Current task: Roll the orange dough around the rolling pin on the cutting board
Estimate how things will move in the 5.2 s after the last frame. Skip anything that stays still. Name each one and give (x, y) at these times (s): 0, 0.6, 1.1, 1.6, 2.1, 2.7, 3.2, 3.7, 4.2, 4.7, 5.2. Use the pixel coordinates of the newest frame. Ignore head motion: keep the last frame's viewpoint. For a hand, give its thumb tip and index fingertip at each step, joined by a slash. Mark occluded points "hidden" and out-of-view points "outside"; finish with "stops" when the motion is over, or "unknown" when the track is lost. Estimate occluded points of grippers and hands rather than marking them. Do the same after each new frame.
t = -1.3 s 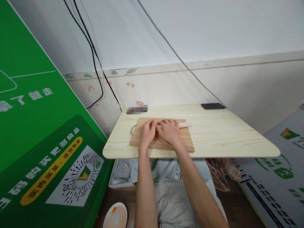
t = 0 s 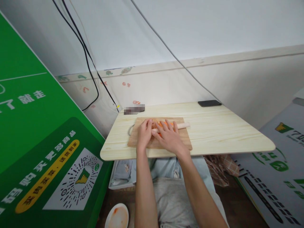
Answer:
right hand: (154, 130)/(155, 123) (153, 137)/(156, 125) (153, 132)/(155, 122) (152, 134)/(155, 123) (153, 138)/(156, 127) (156, 139)/(160, 127) (154, 131)/(156, 121) (154, 135)/(158, 124) (154, 136)/(158, 126) (154, 123)/(155, 122) (155, 129)/(157, 125)

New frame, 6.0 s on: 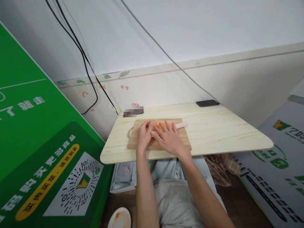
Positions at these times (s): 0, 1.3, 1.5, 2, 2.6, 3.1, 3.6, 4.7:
right hand: (153, 132)/(154, 126) (154, 133)/(156, 128) (152, 129)/(154, 125) (154, 133)/(155, 128) (153, 133)/(154, 127) (153, 132)/(154, 128) (153, 137)/(155, 131) (150, 137)/(156, 132)

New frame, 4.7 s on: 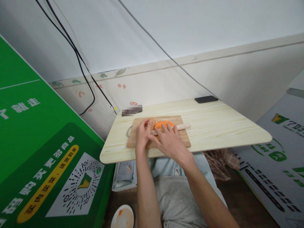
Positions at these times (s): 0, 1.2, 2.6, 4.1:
right hand: (149, 135)/(154, 130) (150, 132)/(156, 133) (153, 131)/(156, 129) (153, 130)/(155, 130)

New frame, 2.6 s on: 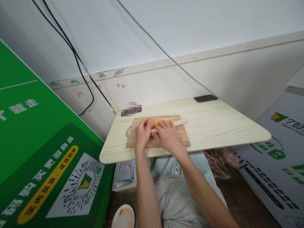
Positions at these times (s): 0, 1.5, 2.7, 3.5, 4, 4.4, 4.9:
wooden rolling pin: (167, 127) (167, 128) (167, 128) (167, 128) (169, 131) (169, 132) (169, 135)
right hand: (153, 131)/(155, 129) (153, 130)/(155, 130) (153, 130)/(156, 124) (155, 128)/(155, 124) (168, 132)/(158, 130) (170, 131)/(165, 130) (171, 133)/(165, 132)

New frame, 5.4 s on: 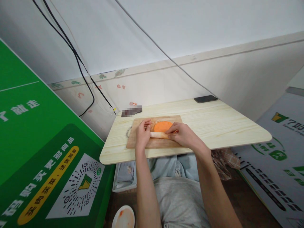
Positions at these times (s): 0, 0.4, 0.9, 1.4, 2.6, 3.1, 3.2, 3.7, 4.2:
wooden rolling pin: (169, 136) (169, 138) (169, 138) (169, 138) (169, 128) stops
right hand: (171, 135)/(165, 134) (173, 136)/(166, 140) (168, 132)/(163, 129) (166, 141)/(161, 132) (166, 136)/(166, 123) (168, 136)/(164, 123) stops

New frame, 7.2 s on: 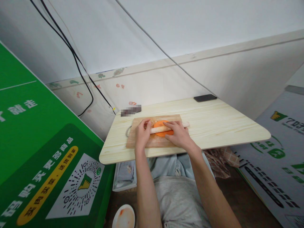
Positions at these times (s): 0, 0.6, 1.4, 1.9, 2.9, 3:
wooden rolling pin: (168, 128) (168, 128) (168, 128) (168, 128) (170, 133) (170, 134)
right hand: (167, 135)/(162, 123) (167, 135)/(162, 123) (170, 135)/(163, 123) (167, 131)/(164, 124) (165, 128)/(158, 124) (165, 130)/(158, 125)

